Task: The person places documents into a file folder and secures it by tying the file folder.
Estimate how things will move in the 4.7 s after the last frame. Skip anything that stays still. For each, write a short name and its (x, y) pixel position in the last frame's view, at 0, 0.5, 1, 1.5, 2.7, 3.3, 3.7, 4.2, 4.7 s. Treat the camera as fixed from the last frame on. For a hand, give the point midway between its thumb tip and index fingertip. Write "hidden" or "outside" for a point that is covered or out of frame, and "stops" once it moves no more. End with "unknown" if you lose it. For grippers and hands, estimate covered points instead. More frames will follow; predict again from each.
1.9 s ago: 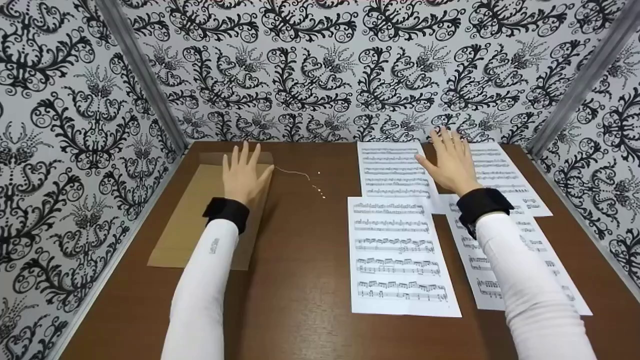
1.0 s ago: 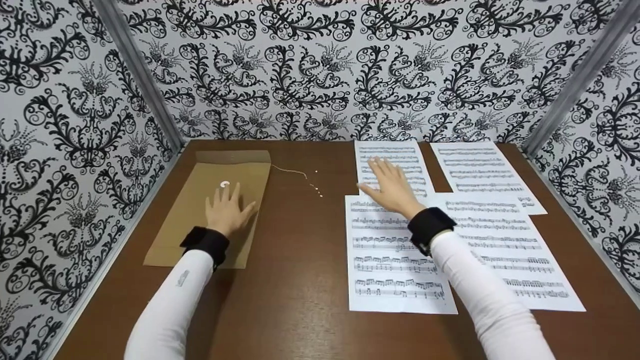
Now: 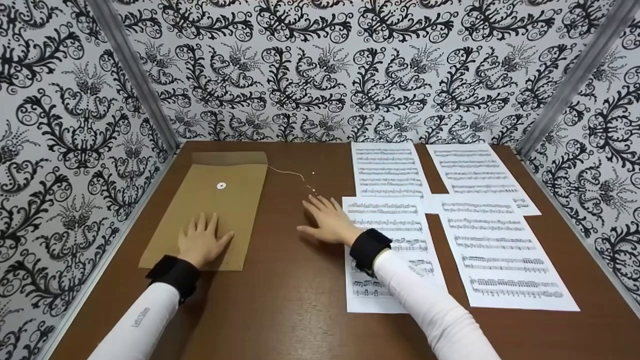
brown string-tie file folder: (208, 208) (208, 208) (212, 212) hidden (251, 226) (252, 227) (252, 227) stops
right hand: (302, 217) (281, 226) unknown

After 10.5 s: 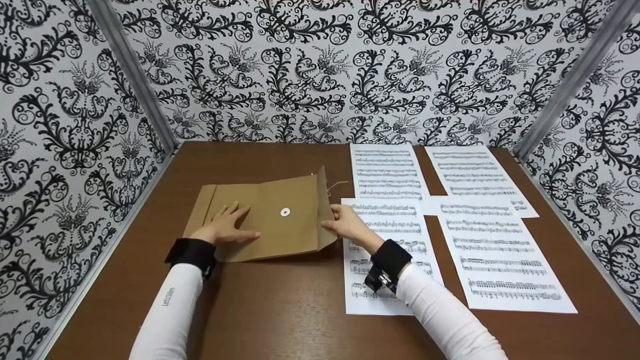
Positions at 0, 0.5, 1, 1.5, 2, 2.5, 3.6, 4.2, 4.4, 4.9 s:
right hand: (323, 221) (320, 215) (319, 214) (315, 213) (313, 213) (312, 215) (310, 218) stops

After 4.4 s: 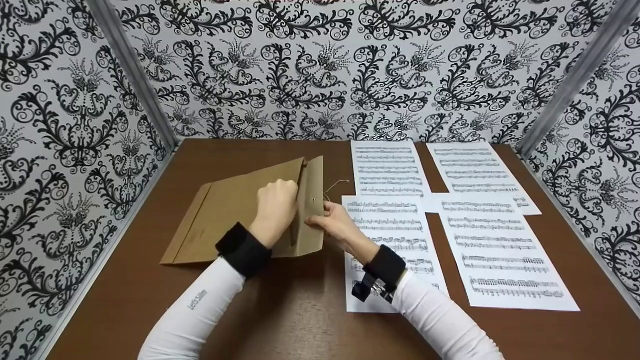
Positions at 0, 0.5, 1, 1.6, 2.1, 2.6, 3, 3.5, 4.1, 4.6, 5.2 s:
brown string-tie file folder: (249, 214) (250, 213) (250, 213) (250, 215) (247, 218) (244, 221) (242, 223) (240, 224) stops
left hand: (291, 200) (289, 200) (286, 197) (284, 198) (284, 206) (292, 217) (295, 220) (298, 221) (297, 222) (299, 227) (307, 227)
right hand: (309, 217) (306, 217) (306, 220) (306, 223) (305, 224) (309, 227) (314, 229) (312, 231) (313, 229) (314, 230) (332, 231)

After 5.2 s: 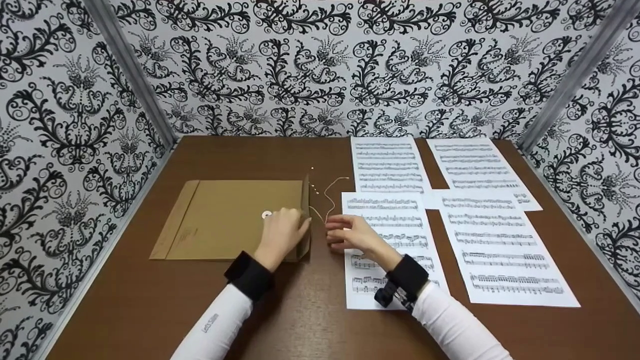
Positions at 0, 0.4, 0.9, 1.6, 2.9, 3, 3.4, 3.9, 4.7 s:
left hand: (306, 224) (326, 228) (349, 251) (356, 272) (353, 280) stops
right hand: (331, 228) (353, 230) (382, 232) (417, 233) (437, 230) (437, 230) (436, 230) (428, 233) (427, 231)

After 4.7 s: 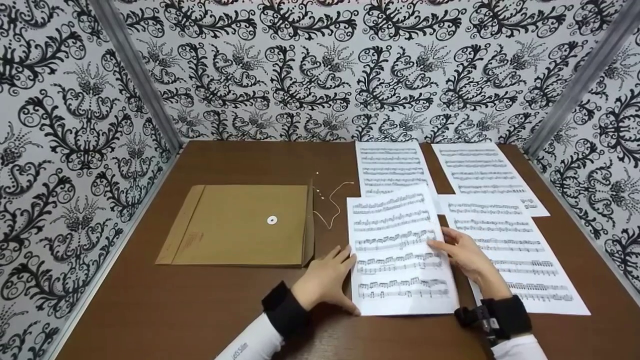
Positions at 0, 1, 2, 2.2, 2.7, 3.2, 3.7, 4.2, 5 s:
sheet of printed music: (398, 249) (399, 250) (404, 238) (407, 235) (409, 230) (403, 229) (397, 229) (391, 229) (381, 230)
left hand: (359, 286) (359, 286) (357, 283) (361, 281) (367, 272) (360, 249) (350, 237) (343, 234) (326, 230)
right hand: (433, 237) (429, 242) (439, 236) (440, 234) (441, 232) (437, 230) (425, 233) (417, 235) (425, 226)

